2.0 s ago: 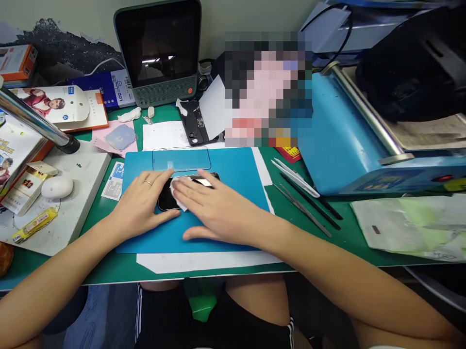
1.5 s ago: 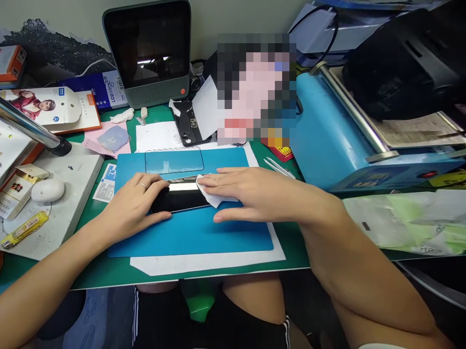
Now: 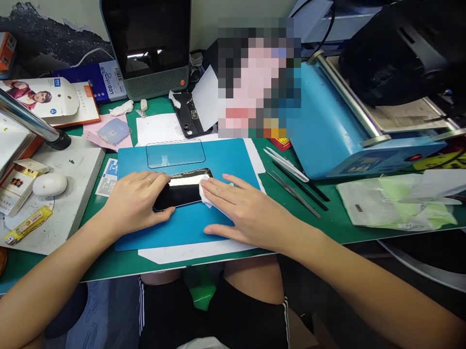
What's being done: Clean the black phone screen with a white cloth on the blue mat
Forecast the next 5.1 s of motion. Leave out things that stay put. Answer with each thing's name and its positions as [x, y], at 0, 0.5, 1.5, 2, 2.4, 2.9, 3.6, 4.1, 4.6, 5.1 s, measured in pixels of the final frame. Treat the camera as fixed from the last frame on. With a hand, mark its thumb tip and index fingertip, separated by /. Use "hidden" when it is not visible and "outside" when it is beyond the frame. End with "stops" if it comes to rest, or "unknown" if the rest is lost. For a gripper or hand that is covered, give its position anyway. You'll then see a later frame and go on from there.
white cleaning cloth: [207, 192] [204, 193] [211, 164] [191, 188] [191, 184] [169, 184] [163, 191] [170, 187] [200, 186] [175, 187]
left hand: [171, 204]/[167, 184] [170, 204]/[163, 188] [170, 204]/[164, 184] [170, 203]/[166, 183] [170, 205]/[166, 181] [126, 183]/[144, 170] [126, 176]/[142, 170] [133, 173]/[147, 172] [140, 171]/[151, 174] [140, 169]/[152, 173]
right hand: [201, 223]/[196, 188] [191, 222]/[191, 184] [219, 181]/[206, 180] [189, 209]/[184, 188] [180, 214]/[176, 163] [147, 226]/[148, 169] [133, 236]/[142, 179] [144, 223]/[150, 172] [184, 219]/[186, 166] [147, 236]/[150, 176]

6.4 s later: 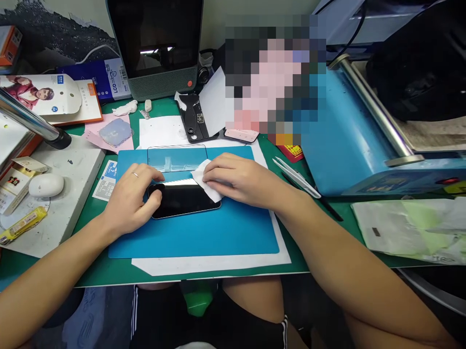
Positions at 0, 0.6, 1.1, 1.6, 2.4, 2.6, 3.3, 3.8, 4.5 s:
white cleaning cloth: [206, 180] [202, 184] [201, 182] [203, 182] [200, 183] [202, 184] [201, 185] [202, 182] [194, 186]
left hand: [156, 188]/[162, 185] [166, 193]/[166, 187] [173, 202]/[170, 186] [177, 214]/[172, 186] [180, 215]/[174, 188] [180, 216]/[173, 187] [181, 216]/[174, 188] [181, 216]/[173, 186] [177, 210]/[172, 185]
right hand: [208, 183]/[204, 187] [199, 183]/[197, 182] [200, 183]/[196, 182] [200, 183]/[195, 183] [197, 182]/[197, 184] [197, 182]/[196, 184] [195, 183]/[197, 186] [198, 180]/[196, 184] [203, 186]/[199, 190]

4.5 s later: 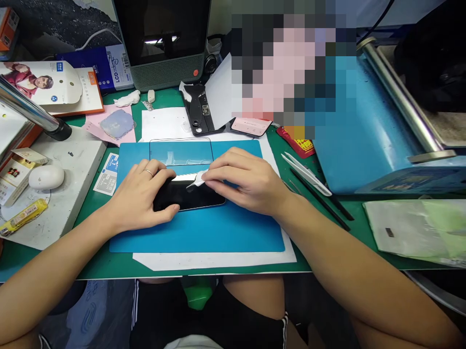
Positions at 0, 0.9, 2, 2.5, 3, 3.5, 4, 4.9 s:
white cleaning cloth: [197, 180] [198, 183] [206, 189] [203, 185] [200, 191] [177, 193] [161, 187] [155, 190]
left hand: [179, 205]/[174, 179] [174, 189]/[175, 181] [172, 185]/[175, 181] [171, 186]/[175, 181] [137, 173]/[143, 149] [125, 174]/[123, 126] [123, 167]/[127, 125] [128, 162]/[141, 137]
right hand: [207, 181]/[202, 185] [206, 192]/[200, 195] [216, 198]/[209, 204] [212, 204]/[202, 208] [206, 215]/[203, 215] [182, 234]/[167, 206] [156, 228]/[150, 200] [158, 215]/[153, 206]

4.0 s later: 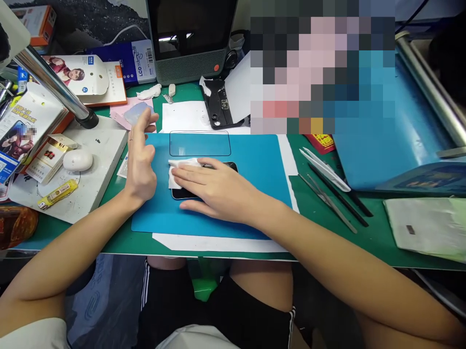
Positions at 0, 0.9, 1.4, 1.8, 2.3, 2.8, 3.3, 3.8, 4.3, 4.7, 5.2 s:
white cleaning cloth: [180, 173] [174, 176] [173, 176] [177, 191] [189, 164] [186, 171] [178, 175] [174, 189] [182, 190] stops
left hand: [153, 148]/[156, 111] [157, 144]/[165, 124] [158, 144]/[169, 136] [156, 145]/[163, 154] [158, 144]/[158, 159] [160, 146]/[159, 161] [162, 148]/[160, 161] [161, 147]/[163, 161] [163, 148]/[168, 154] stops
right hand: [175, 210]/[169, 185] [177, 198]/[171, 191] [176, 197]/[167, 189] [173, 213]/[169, 206] [192, 183]/[183, 182] [191, 180]/[185, 184] [179, 186]/[170, 185] [179, 200]/[168, 198] [183, 204]/[179, 205] stops

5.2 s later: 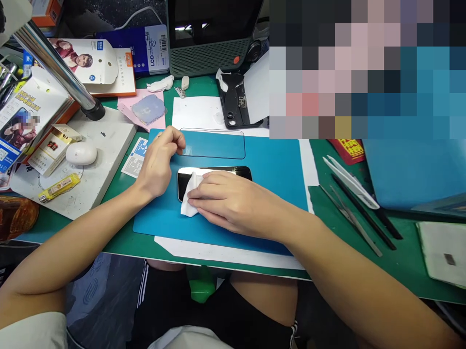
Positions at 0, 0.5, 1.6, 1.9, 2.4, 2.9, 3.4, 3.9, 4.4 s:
white cleaning cloth: [191, 192] [185, 194] [249, 190] [259, 188] [256, 176] [227, 164] [184, 167] [211, 189] [248, 168]
left hand: [174, 143]/[179, 151] [175, 139]/[179, 151] [174, 155]/[186, 155] [176, 154]/[186, 156] [176, 156]/[187, 157] [171, 148]/[182, 149] [170, 145]/[179, 150] [170, 140]/[179, 148] [171, 137]/[179, 149]
right hand: [191, 207]/[184, 209] [192, 207]/[187, 210] [259, 208]/[238, 210] [271, 208]/[250, 204] [264, 190]/[248, 183] [233, 180]/[217, 173] [177, 193]/[168, 182] [204, 218]/[195, 196] [233, 203]/[230, 171]

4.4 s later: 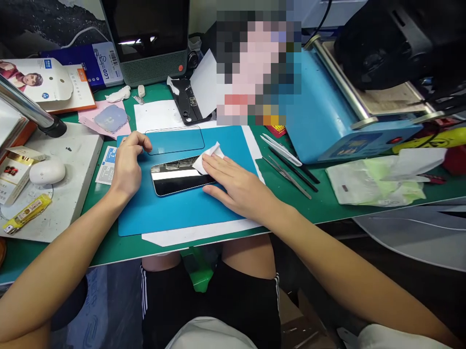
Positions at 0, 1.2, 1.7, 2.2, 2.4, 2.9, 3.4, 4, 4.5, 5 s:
white cleaning cloth: [208, 159] [207, 158] [197, 161] [165, 166] [164, 178] [197, 178] [207, 170] [169, 165] [217, 171] [224, 168]
left hand: [138, 144]/[148, 153] [140, 143]/[150, 153] [140, 146]/[150, 154] [140, 147]/[148, 155] [140, 147]/[148, 155] [140, 145]/[147, 157] [144, 142]/[150, 157] [128, 128]/[147, 149] [120, 128]/[139, 141] [119, 132]/[132, 139]
right hand: [203, 190]/[195, 165] [190, 191]/[197, 162] [170, 189]/[187, 159] [132, 204]/[149, 167] [136, 218]/[148, 180] [179, 219]/[189, 181] [184, 199]/[196, 164] [146, 199]/[156, 166] [230, 177]/[208, 173] [161, 156]/[148, 129]

